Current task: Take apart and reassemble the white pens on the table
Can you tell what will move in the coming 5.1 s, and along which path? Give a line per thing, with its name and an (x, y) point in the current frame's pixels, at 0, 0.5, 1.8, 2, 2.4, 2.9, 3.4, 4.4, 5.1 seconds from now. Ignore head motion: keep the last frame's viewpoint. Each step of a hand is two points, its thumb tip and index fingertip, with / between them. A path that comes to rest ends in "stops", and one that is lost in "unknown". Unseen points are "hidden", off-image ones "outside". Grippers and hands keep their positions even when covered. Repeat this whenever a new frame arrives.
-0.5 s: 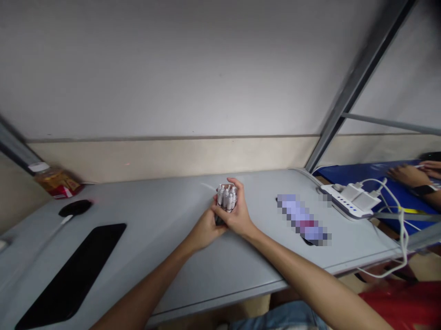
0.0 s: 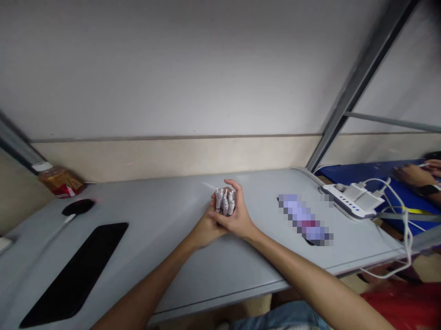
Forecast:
bunch of white pens: (225, 203) (223, 207) (226, 206) (224, 204) (218, 204) (216, 207) (215, 211) (208, 216) (207, 221)
left hand: (236, 225)/(232, 201) (236, 229)/(235, 214) (232, 223)/(235, 209) (228, 221)/(233, 208) (225, 217)/(229, 210) (214, 217)/(217, 211) (222, 222)/(218, 212) (214, 206)/(207, 202) (205, 206)/(207, 201)
right hand: (212, 216)/(225, 183) (212, 222)/(212, 190) (217, 217)/(212, 204) (211, 213)/(211, 201) (212, 209)/(216, 194) (217, 201)/(220, 199) (216, 204)/(217, 201) (217, 206)/(218, 196) (222, 207)/(221, 200)

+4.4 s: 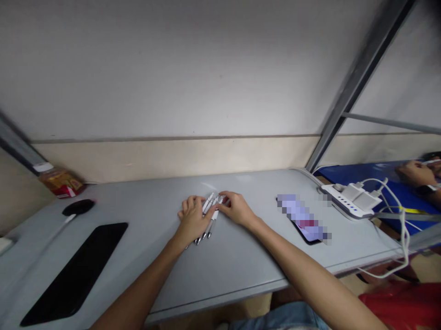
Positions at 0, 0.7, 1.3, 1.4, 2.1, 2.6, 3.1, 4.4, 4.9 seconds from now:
white pen with grey grip: hidden (221, 220) (223, 221) (223, 221) (222, 223) (222, 225) (220, 225) (221, 226) (230, 224)
left hand: (213, 206)/(206, 203) (204, 206)/(206, 202) (211, 209)/(212, 201) (210, 208)/(211, 201) (212, 211)/(214, 201) (216, 214)/(214, 201) (203, 211)/(208, 198) (218, 217)/(215, 200) (210, 221)/(216, 209)
right hand: (216, 206)/(217, 196) (221, 207)/(220, 200) (222, 208)/(215, 204) (222, 208)/(215, 205) (220, 210)/(216, 204) (220, 211)/(215, 206) (218, 213)/(214, 204) (217, 213)/(217, 208) (235, 216)/(224, 214)

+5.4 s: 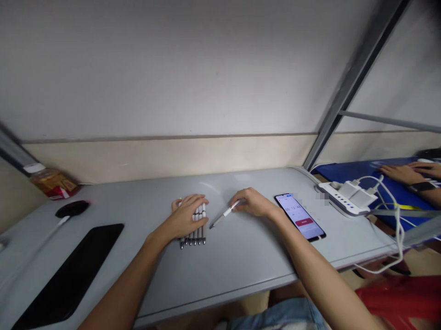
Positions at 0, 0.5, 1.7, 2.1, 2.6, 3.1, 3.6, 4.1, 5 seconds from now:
white pen with grey grip: (227, 213) (227, 204) (222, 201) (218, 200) (216, 199) (218, 201) (219, 201) (222, 192) (218, 203)
left hand: (205, 217)/(209, 207) (202, 216)/(206, 202) (214, 208)/(216, 204) (210, 204)/(214, 205) (203, 203)/(207, 209) (208, 203)/(209, 209) (209, 203)/(213, 206) (207, 202)/(214, 198) (211, 207)/(212, 210)
right hand: (236, 208)/(229, 208) (236, 202)/(232, 201) (230, 200)/(229, 203) (231, 193)/(232, 207) (226, 201)/(224, 193) (229, 203)/(229, 196) (227, 201)/(222, 202) (241, 193)/(237, 189) (225, 206)/(220, 204)

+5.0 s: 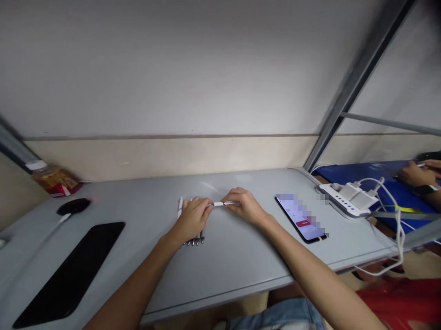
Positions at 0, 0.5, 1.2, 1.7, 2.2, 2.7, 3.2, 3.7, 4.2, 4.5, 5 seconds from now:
white pen with grey grip: (218, 204) (222, 200) (222, 199) (223, 200) (227, 200) (252, 191) (255, 191) (254, 193) (247, 201) (249, 213) (252, 217)
white pen with grey grip: (204, 220) (204, 220) (204, 220) (204, 220) (204, 220) (204, 220) (207, 219) (208, 220) (209, 220) (207, 217) (203, 205)
left hand: (212, 207)/(213, 210) (206, 200)/(209, 206) (204, 195)/(205, 204) (206, 200)/(207, 208) (205, 200)/(210, 200) (206, 212)/(210, 203) (212, 214)/(211, 205) (214, 217)/(214, 209) (215, 218)/(213, 218) (210, 214)/(212, 213) (208, 202)/(208, 199)
right hand: (226, 206)/(221, 204) (228, 199)/(229, 207) (227, 199)/(223, 201) (227, 199)/(231, 209) (227, 198)/(228, 205) (247, 177)/(244, 172) (247, 177)/(245, 169) (247, 178)/(245, 172) (236, 189)/(236, 185) (241, 201)/(242, 203) (243, 198)/(244, 192)

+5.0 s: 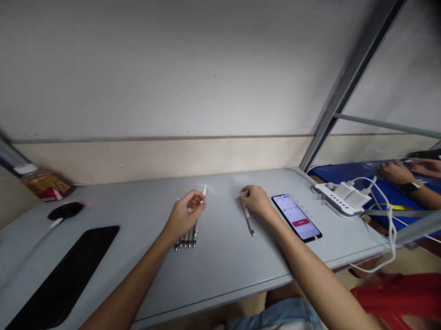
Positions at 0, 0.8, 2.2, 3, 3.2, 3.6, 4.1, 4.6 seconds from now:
white pen with grey grip: (200, 207) (213, 203) (210, 205) (213, 202) (214, 202) (214, 203) (219, 195) (213, 203)
left hand: (205, 204)/(205, 201) (206, 206)/(212, 207) (197, 211)/(202, 216) (205, 206)/(206, 208) (206, 206)/(208, 208) (208, 208)/(210, 208) (202, 204)/(208, 201) (207, 207)/(209, 207)
right hand: (241, 199)/(241, 193) (225, 198)/(225, 211) (223, 202)/(223, 208) (225, 205)/(225, 197) (226, 203)/(224, 203) (228, 204)/(224, 204) (238, 194)/(232, 194) (225, 204)/(217, 201)

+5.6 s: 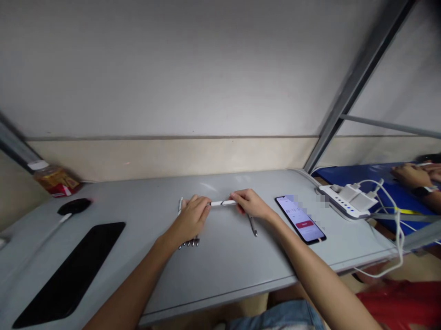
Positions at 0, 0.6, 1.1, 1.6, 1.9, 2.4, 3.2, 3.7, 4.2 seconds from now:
white pen with grey grip: (217, 204) (215, 204) (214, 202) (213, 203) (226, 195) (249, 190) (248, 192) (253, 192) (257, 210)
left hand: (210, 207)/(211, 210) (210, 207)/(211, 211) (208, 205)/(209, 211) (202, 205)/(204, 211) (213, 206)/(217, 201) (200, 206)/(201, 204) (206, 209)/(203, 205) (207, 212)/(205, 209) (207, 214)/(206, 213)
right hand: (231, 197)/(232, 207) (231, 197)/(231, 210) (226, 207)/(222, 198) (225, 203)/(228, 213) (236, 186)/(233, 189) (249, 177)/(247, 169) (248, 177)/(246, 171) (248, 179)/(248, 177) (250, 194)/(250, 196)

